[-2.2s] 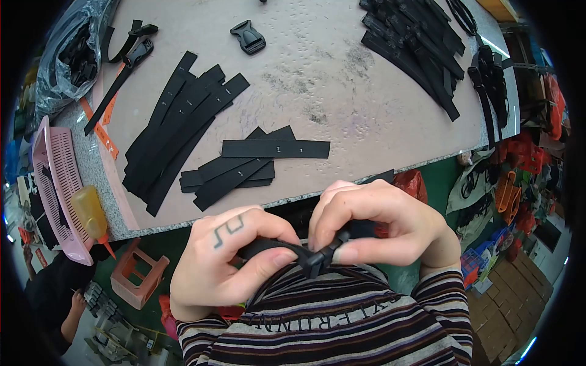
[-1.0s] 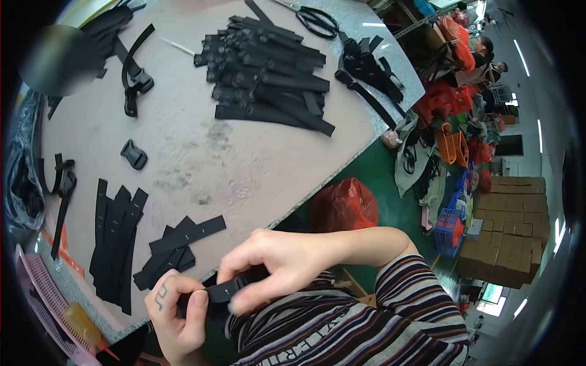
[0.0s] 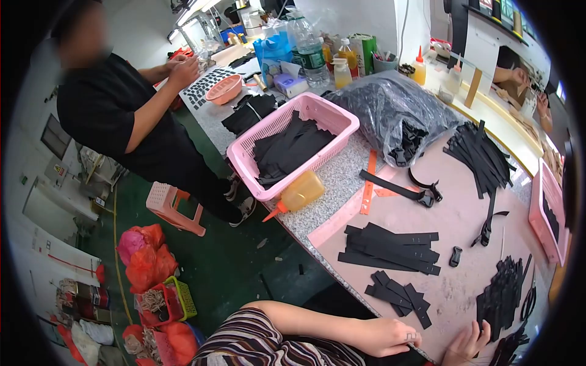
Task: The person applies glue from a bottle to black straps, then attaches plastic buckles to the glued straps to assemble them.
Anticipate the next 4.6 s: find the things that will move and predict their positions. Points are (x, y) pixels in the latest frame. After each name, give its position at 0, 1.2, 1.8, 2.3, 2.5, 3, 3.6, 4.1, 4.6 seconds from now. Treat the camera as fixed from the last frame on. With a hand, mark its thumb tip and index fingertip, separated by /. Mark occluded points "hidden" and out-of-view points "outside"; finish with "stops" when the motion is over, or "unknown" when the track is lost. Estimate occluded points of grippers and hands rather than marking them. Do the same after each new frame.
black plastic side-release buckle: (455, 257) (455, 257) (455, 257) (455, 257) (455, 257) (455, 257) (457, 266) (446, 296) (447, 306)
left hand: (404, 350)/(414, 345) (413, 354)/(415, 349) (404, 353)/(401, 349) (392, 356)/(395, 352) (388, 357)/(396, 353) (392, 355)/(400, 351) stops
right hand: (470, 326)/(476, 322) (472, 323)/(476, 319) (466, 329)/(472, 323) (469, 326)/(473, 322) (468, 326)/(472, 323) (466, 312)/(470, 310) (452, 273)/(460, 264) (452, 307)/(453, 289) (450, 322)/(457, 299)

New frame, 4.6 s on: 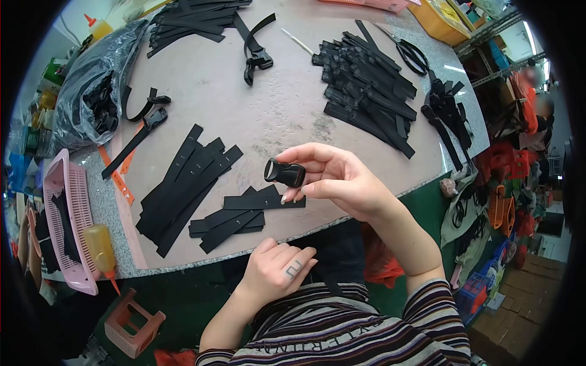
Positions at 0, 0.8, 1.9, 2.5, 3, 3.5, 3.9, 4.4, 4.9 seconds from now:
black plastic side-release buckle: (428, 113) (428, 113) (428, 113) (431, 115) (427, 118) (432, 146) (427, 162) (432, 175) (415, 173)
short black webbing strap: (448, 143) (448, 143) (448, 143) (448, 143) (448, 143) (422, 127) (420, 142) (418, 151) (411, 157)
black plastic side-release buckle: (285, 173) (318, 178) (322, 202) (333, 177) stops
left hand: (309, 260)/(313, 252) (314, 253)/(315, 247) (314, 213)/(313, 189) (300, 235)/(312, 222) (304, 232)/(314, 222) (308, 232)/(317, 224) stops
right hand: (306, 190)/(281, 157) (332, 198)/(315, 162) (343, 208)/(337, 192) (443, 137)/(447, 128) (436, 131)/(442, 125) (449, 160)/(447, 147) (446, 176)/(444, 161) (447, 186)/(446, 171) (440, 180)/(425, 171)

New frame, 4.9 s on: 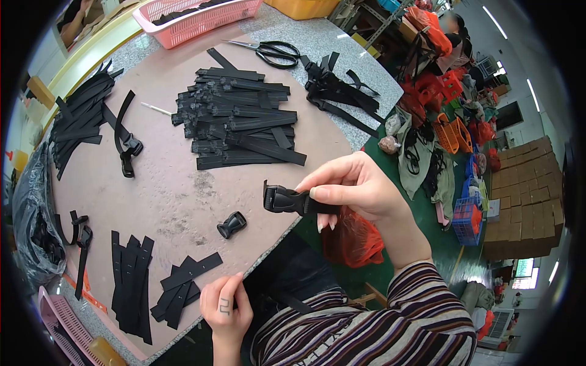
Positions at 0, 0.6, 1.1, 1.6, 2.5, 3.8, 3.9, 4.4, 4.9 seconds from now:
black plastic side-release buckle: (284, 199) (285, 196) (285, 182) (303, 109) (291, 120) stops
short black webbing strap: (266, 190) (269, 191) (268, 177) (298, 96) (293, 105) stops
black plastic side-release buckle: (232, 224) (232, 224) (232, 224) (232, 224) (239, 226) (198, 256) (194, 257) (201, 272) (198, 275)
long black webbing strap: (143, 288) (143, 288) (143, 288) (143, 288) (143, 288) (158, 315) (179, 312) (183, 306) (172, 305)
left hand: (238, 283)/(238, 276) (239, 282)/(239, 276) (238, 281)/(238, 276) (237, 282)/(238, 277) (236, 300)/(236, 293) (149, 309)/(142, 300) (171, 310)/(166, 300) (174, 299)/(176, 289) (157, 305)/(165, 301)
right hand: (317, 192)/(298, 188) (316, 191)/(297, 184) (319, 179)/(302, 170) (318, 117)/(314, 109) (239, 238)/(234, 223) (197, 249)/(182, 233) (190, 253)/(179, 240) (197, 268)/(188, 263) (197, 254)/(185, 264)

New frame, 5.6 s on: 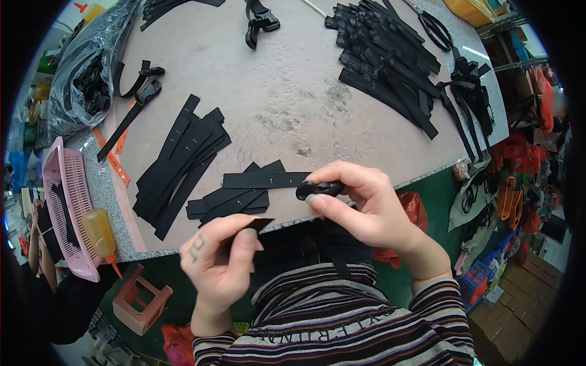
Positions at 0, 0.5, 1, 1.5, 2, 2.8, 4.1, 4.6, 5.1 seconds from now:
black plastic side-release buckle: (319, 189) (300, 205) (295, 215) (299, 211) (304, 241) (316, 255) hidden (439, 212) (355, 220)
long black webbing strap: (238, 238) (262, 232) (257, 230) (260, 228) (254, 248) (271, 271) hidden hidden (183, 166)
short black webbing strap: (269, 180) (269, 180) (269, 180) (269, 180) (269, 180) (269, 180) (506, 178) (390, 169) (296, 208)
left hand: (249, 228)/(250, 217) (267, 222)/(266, 207) (266, 216)/(262, 200) (266, 219)/(271, 201) (273, 249)/(267, 236) (290, 266)/(283, 261) (535, 174)/(528, 156) (430, 172)/(414, 173) (308, 209)/(308, 201)
right hand: (311, 205)/(303, 189) (295, 216)/(301, 196) (291, 220)/(295, 203) (295, 222)/(297, 202) (306, 255)/(292, 236) (321, 269)/(305, 255) (458, 198)/(436, 188) (458, 234)/(435, 228) (367, 225)/(349, 222)

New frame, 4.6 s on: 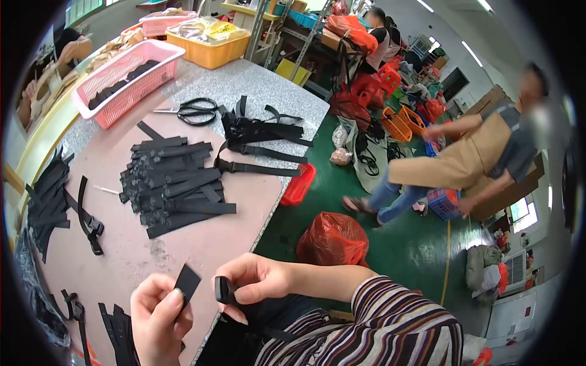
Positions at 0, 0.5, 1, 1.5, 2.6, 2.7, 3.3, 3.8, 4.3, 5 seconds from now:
black plastic side-release buckle: (225, 290) (203, 324) (203, 339) (205, 345) (209, 360) (209, 357) (204, 354) (208, 358) (204, 349) (185, 349)
short black webbing strap: (181, 291) (175, 336) (185, 352) (190, 355) outside (195, 365) (184, 364) (194, 365) (200, 359) (174, 345)
left hand: (174, 290)/(177, 292) (177, 336)/(177, 331) (183, 351)/(186, 348) (188, 355)/(196, 352) outside (209, 365)/(204, 359) (190, 359)/(189, 355) outside/(197, 358) (192, 361)/(185, 345) (185, 359)/(172, 359)
right hand: (237, 299)/(221, 306) (206, 325)/(202, 327) (204, 340)/(200, 342) (207, 346)/(204, 348) (209, 360)/(205, 357) (211, 357)/(207, 356) (206, 355)/(203, 351) (208, 356)/(208, 357) (204, 350)/(202, 349) (194, 351)/(183, 344)

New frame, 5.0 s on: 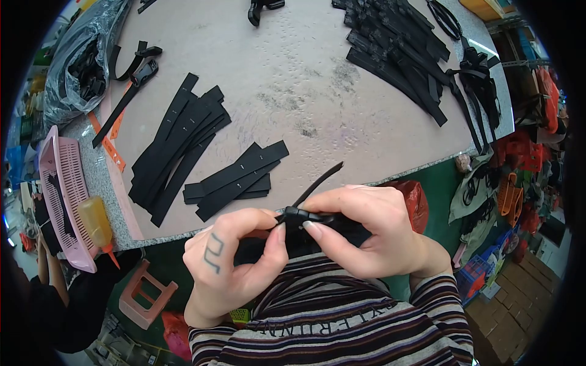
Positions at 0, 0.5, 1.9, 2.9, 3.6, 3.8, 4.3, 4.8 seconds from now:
black plastic side-release buckle: (302, 217) (296, 211) (316, 251) (314, 252) (331, 241) (322, 233) (334, 234) (346, 208)
short black webbing strap: (299, 203) (292, 197) (281, 259) (275, 265) (289, 235) (283, 238) (294, 233) (302, 192)
left hand: (280, 228)/(266, 218) (277, 222)/(271, 215) (256, 225)/(292, 221) (278, 248)/(287, 256) (188, 277)/(262, 213) (287, 250)/(266, 237) (286, 233)/(270, 234) (281, 183)/(277, 172)
right hand: (313, 229)/(310, 209) (306, 224)/(306, 203) (325, 243)/(311, 239) (330, 242)/(305, 246) (314, 258)/(316, 236) (310, 250)/(312, 229) (318, 245)/(317, 231) (344, 237)/(338, 220)

